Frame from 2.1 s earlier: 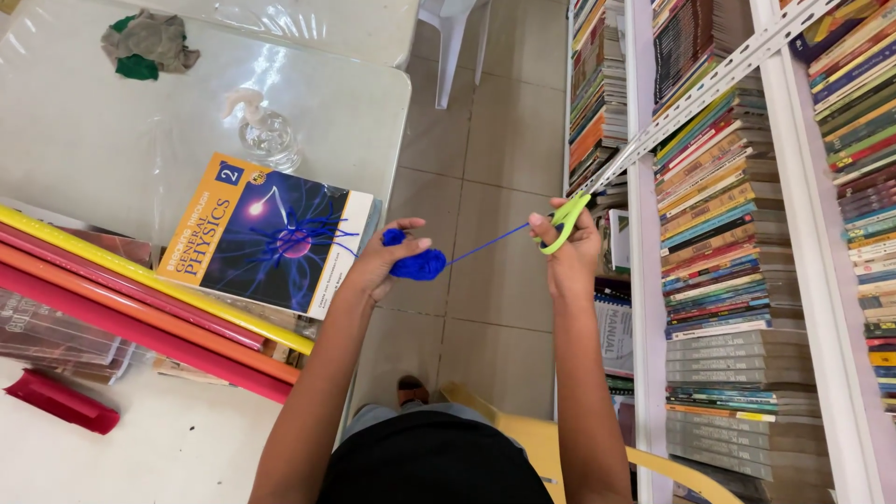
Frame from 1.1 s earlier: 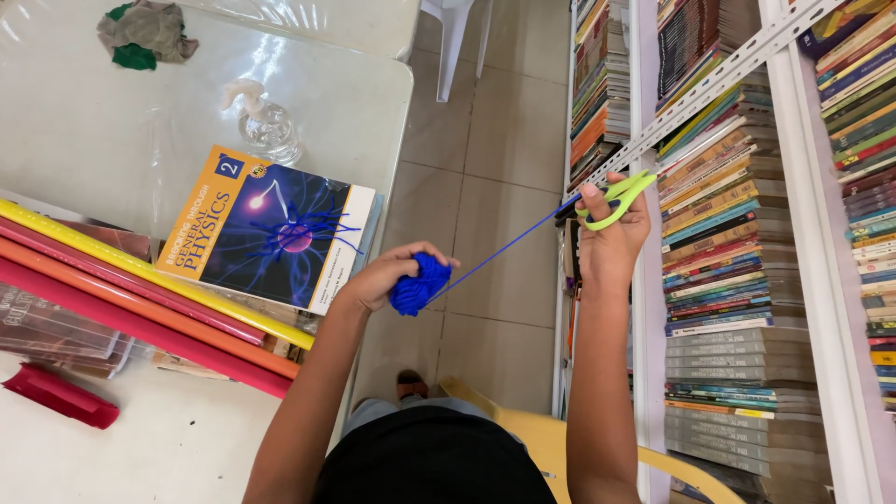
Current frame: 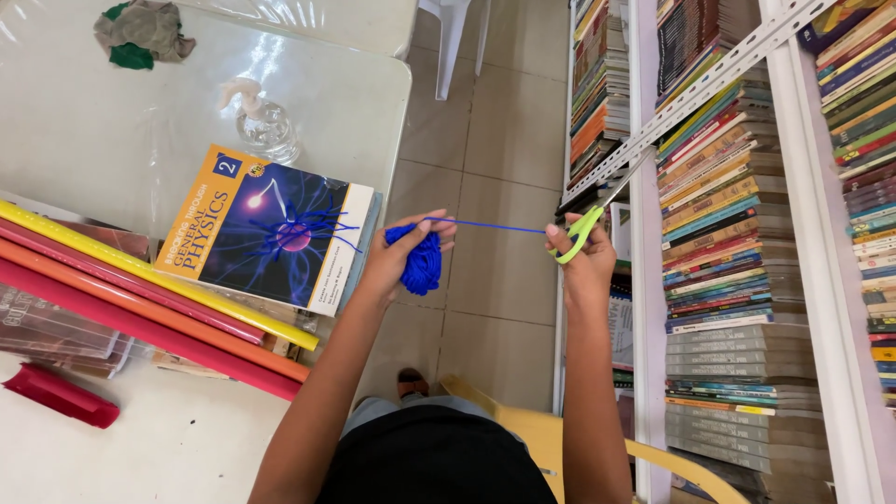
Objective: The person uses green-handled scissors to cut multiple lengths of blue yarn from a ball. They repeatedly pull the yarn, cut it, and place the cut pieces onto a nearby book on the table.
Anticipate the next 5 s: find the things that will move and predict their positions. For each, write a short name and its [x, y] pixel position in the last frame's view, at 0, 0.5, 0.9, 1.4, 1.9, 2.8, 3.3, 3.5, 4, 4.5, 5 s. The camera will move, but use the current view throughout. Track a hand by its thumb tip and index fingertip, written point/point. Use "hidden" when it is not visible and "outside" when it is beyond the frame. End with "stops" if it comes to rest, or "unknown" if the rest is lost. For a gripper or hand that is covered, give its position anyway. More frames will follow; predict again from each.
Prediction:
green-handled scissors: [594, 214] [591, 223] [500, 281] [485, 297] [481, 296] [481, 305] [468, 299] [465, 300] [504, 248] [459, 220] [375, 194]
ball of blue yarn: [419, 260] [411, 261] [413, 264] [411, 263] [412, 264] [411, 266] [409, 267] [408, 267] [416, 273] [389, 268] [261, 255]
left hand: [428, 223]/[444, 212] [425, 226]/[439, 222] [431, 234]/[440, 227] [435, 246]/[445, 230] [441, 250]/[446, 223] [443, 247]/[446, 250] [441, 251]/[444, 255] [441, 255]/[443, 258] [446, 261]/[456, 259] [418, 251]/[428, 248] [274, 220]/[277, 214]
right hand: [553, 229]/[569, 217] [555, 236]/[567, 227] [496, 305]/[490, 294] [481, 330]/[481, 319] [479, 332]/[479, 320] [477, 342]/[471, 326] [469, 332]/[455, 323] [456, 332]/[454, 325] [469, 276]/[482, 256] [431, 259]/[439, 231] [360, 231]/[365, 204]

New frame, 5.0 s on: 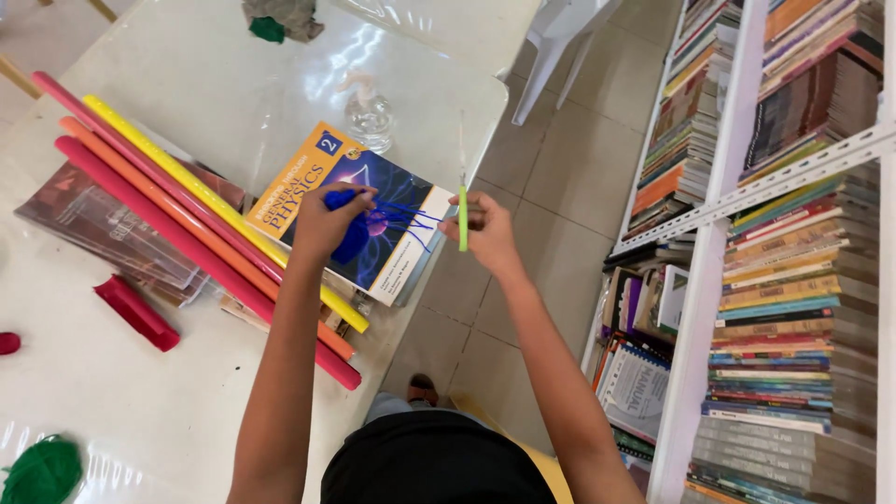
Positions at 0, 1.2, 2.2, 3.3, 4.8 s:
green-handled scissors: [463, 196] [408, 194] [558, 204] [660, 243] [496, 203]
ball of blue yarn: [347, 227] [341, 223] [439, 278] [463, 290] [339, 288]
left hand: [368, 198]/[371, 193] [361, 229]/[335, 186] [467, 272]/[473, 263] [483, 289]/[492, 283] [353, 260]/[355, 257]
right hand: [442, 227]/[451, 203] [396, 227]/[410, 198] [518, 232]/[539, 213] [607, 253]/[636, 241] [462, 228]/[477, 211]

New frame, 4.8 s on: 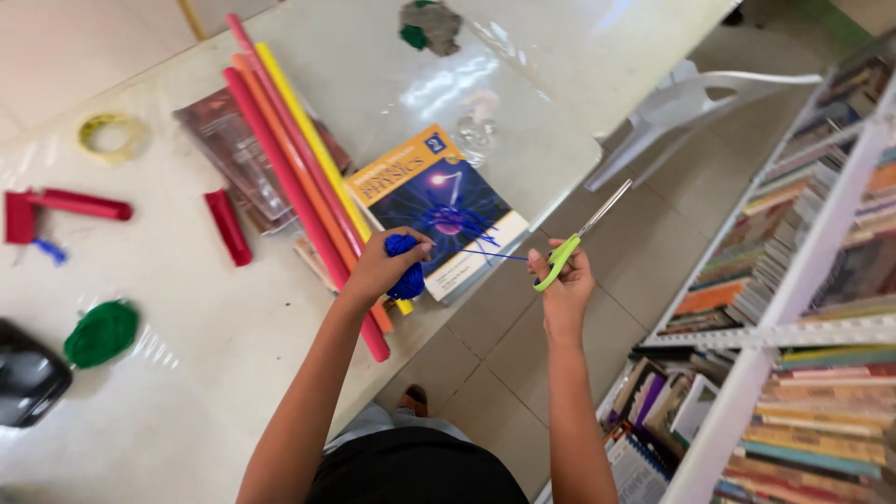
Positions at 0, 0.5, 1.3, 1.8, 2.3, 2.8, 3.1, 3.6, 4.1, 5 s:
green-handled scissors: [573, 242] [457, 210] [282, 275] [199, 317] [213, 265] [229, 246] [235, 237] [236, 238] [263, 344] [239, 366]
ball of blue yarn: [405, 269] [303, 302] [193, 380] [165, 386] [160, 359] [125, 368] [135, 401] [171, 368] [184, 366] [158, 387]
left hand: [427, 248]/[428, 247] [315, 279]/[319, 268] [194, 364]/[190, 343] [165, 367]/[165, 347] [144, 349]/[143, 334] [102, 338]/[106, 316] [167, 372]/[176, 360] [177, 333]/[180, 337] [191, 350]/[177, 347] [157, 357]/[161, 350]
right hand: [533, 254]/[551, 243] [425, 235]/[439, 216] [267, 315]/[272, 285] [201, 364]/[192, 331] [202, 313]/[203, 281] [217, 294]/[219, 262] [222, 283]/[224, 251] [234, 272]/[247, 241] [263, 368]/[270, 358] [236, 390]/[255, 387]

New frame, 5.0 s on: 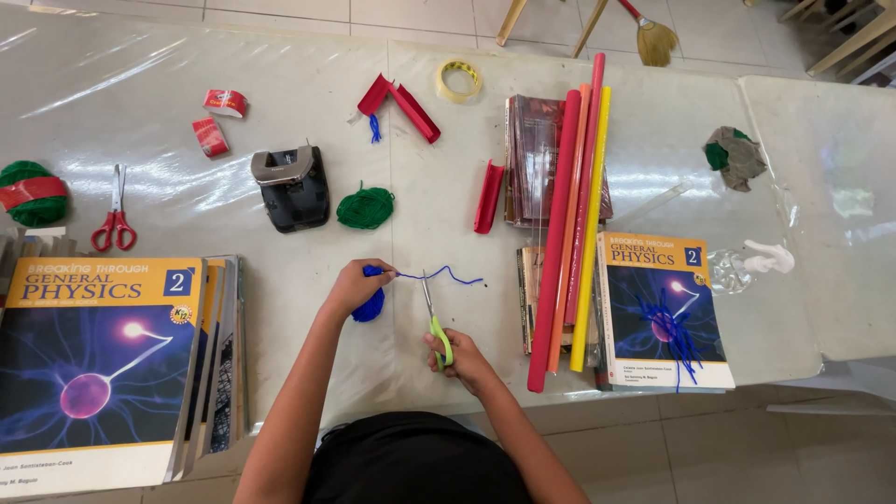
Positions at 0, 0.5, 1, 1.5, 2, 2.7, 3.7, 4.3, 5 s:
green-handled scissors: [434, 321] [433, 322] [435, 321] [445, 322] [470, 320] [492, 324] [658, 363] stops
ball of blue yarn: [368, 297] [362, 299] [395, 294] [404, 294] [407, 291] [385, 294] stops
bunch of blue yarn strands: [675, 337] [675, 337] [675, 337] [675, 337] [675, 337] [675, 337] [650, 332] [638, 338] [646, 338]
left hand: [391, 276]/[392, 274] [383, 279]/[385, 275] [419, 277]/[414, 273] [423, 279]/[418, 274] [423, 272]/[415, 271] [453, 273]/[445, 253] [640, 327]/[660, 317] [642, 322]/[643, 318] [639, 328]/[641, 322]
right hand: [425, 335]/[428, 345] [423, 337]/[425, 341] [425, 339]/[427, 341] [432, 340]/[435, 341] [458, 343]/[470, 334] [481, 346]/[499, 328] [638, 370]/[657, 373] stops

